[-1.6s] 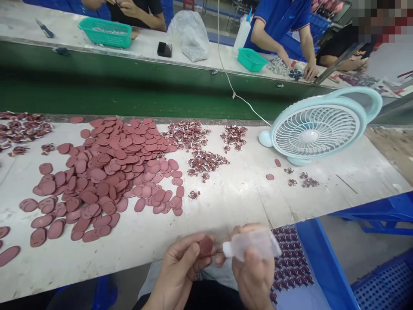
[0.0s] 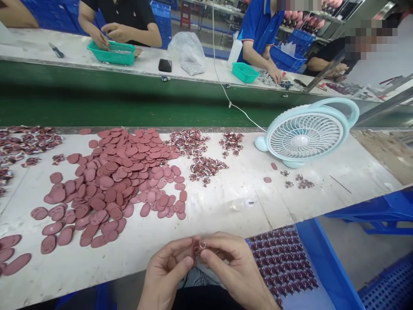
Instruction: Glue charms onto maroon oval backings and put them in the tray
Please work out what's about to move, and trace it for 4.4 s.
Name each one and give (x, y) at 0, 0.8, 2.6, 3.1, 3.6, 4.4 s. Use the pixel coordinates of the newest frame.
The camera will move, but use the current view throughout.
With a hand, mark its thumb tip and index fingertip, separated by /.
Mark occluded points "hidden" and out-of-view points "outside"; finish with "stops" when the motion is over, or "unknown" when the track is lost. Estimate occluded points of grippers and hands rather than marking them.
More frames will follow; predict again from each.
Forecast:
maroon oval backing: hidden hidden hidden hidden (220, 265) (208, 243)
left hand: (193, 254)/(191, 242) (200, 254)/(200, 259) unknown
right hand: (200, 252)/(191, 250) (206, 254)/(204, 253) outside (279, 281)/(271, 276) (224, 264)/(215, 263) (252, 199)/(237, 199)

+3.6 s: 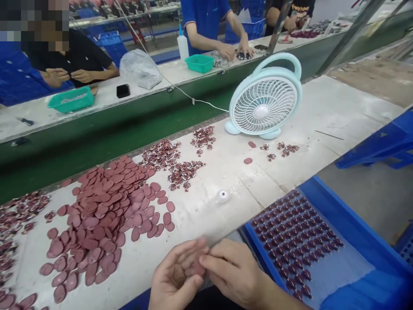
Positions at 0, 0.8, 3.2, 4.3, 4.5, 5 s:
maroon oval backing: (199, 266) (191, 247) (192, 249) (153, 261) (155, 259) (159, 261)
small maroon and silver charm: (187, 185) (187, 185) (187, 185) (187, 185) (187, 185) (197, 203)
left hand: (203, 270)/(196, 243) (199, 251)/(192, 239) (188, 246)/(194, 238) (146, 266)/(156, 251) (148, 263)/(159, 248) (151, 265)/(163, 250)
right hand: (204, 263)/(196, 266) (230, 188)/(215, 194) unknown

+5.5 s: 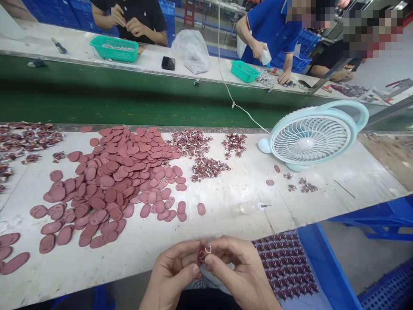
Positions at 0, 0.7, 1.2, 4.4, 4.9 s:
maroon oval backing: (201, 255) (206, 253) (209, 252) hidden hidden
left hand: (203, 261)/(199, 245) (206, 257)/(204, 263) (208, 256)/(206, 262) unknown
right hand: (204, 257)/(201, 254) (207, 255)/(207, 255) (212, 251)/(214, 253) outside (265, 204)/(241, 204)

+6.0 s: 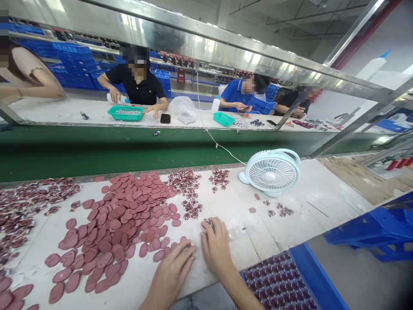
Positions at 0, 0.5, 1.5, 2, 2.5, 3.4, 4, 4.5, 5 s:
clear plastic glue bottle: (236, 232) (236, 231) hidden hidden hidden (244, 225) stops
maroon oval backing: (194, 266) (202, 275) (212, 272) (213, 273) (214, 273) (200, 270) (209, 274) (216, 276) (217, 274)
small maroon and silver charm: hidden hidden hidden hidden hidden (215, 250) (224, 266) (219, 273) (220, 271)
bunch of maroon and silver charms: (208, 224) (210, 236) stops
left hand: (190, 257)/(197, 248) (199, 275)/(200, 265) (209, 270)/(211, 265) (212, 269)/(211, 266) (213, 269)/(213, 265) (199, 267)/(197, 262) (209, 273)/(207, 267) (217, 280)/(214, 289) (217, 279)/(214, 287)
right hand: (205, 234)/(201, 225) (244, 225)/(233, 228) unknown

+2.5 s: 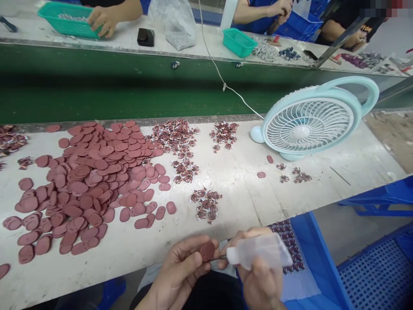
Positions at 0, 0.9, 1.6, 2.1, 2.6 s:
maroon oval backing: (206, 251) (189, 246) (201, 249) (210, 254) (211, 252)
small maroon and silver charm: hidden (212, 217) (221, 241) (213, 251) (215, 249)
left hand: (205, 251)/(207, 239) (187, 247)/(188, 234) (201, 251)/(200, 240) (211, 259)/(206, 265) (210, 257)/(206, 263)

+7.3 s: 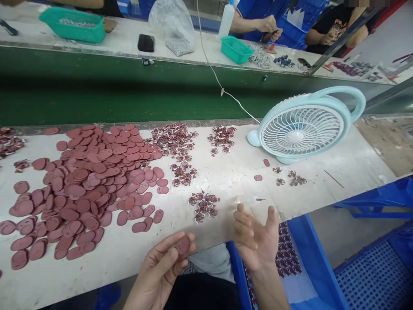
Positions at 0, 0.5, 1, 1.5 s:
maroon oval backing: (183, 245) (181, 249) (197, 255) (200, 257)
small maroon and silver charm: hidden (217, 219) (211, 256) (204, 253)
left hand: (182, 245)/(183, 232) (181, 248)/(182, 235) (197, 257)/(196, 243) (199, 262)/(196, 248)
right hand: (259, 206)/(239, 208) (219, 219)/(217, 221) (209, 264)/(206, 261) (203, 258)/(203, 258)

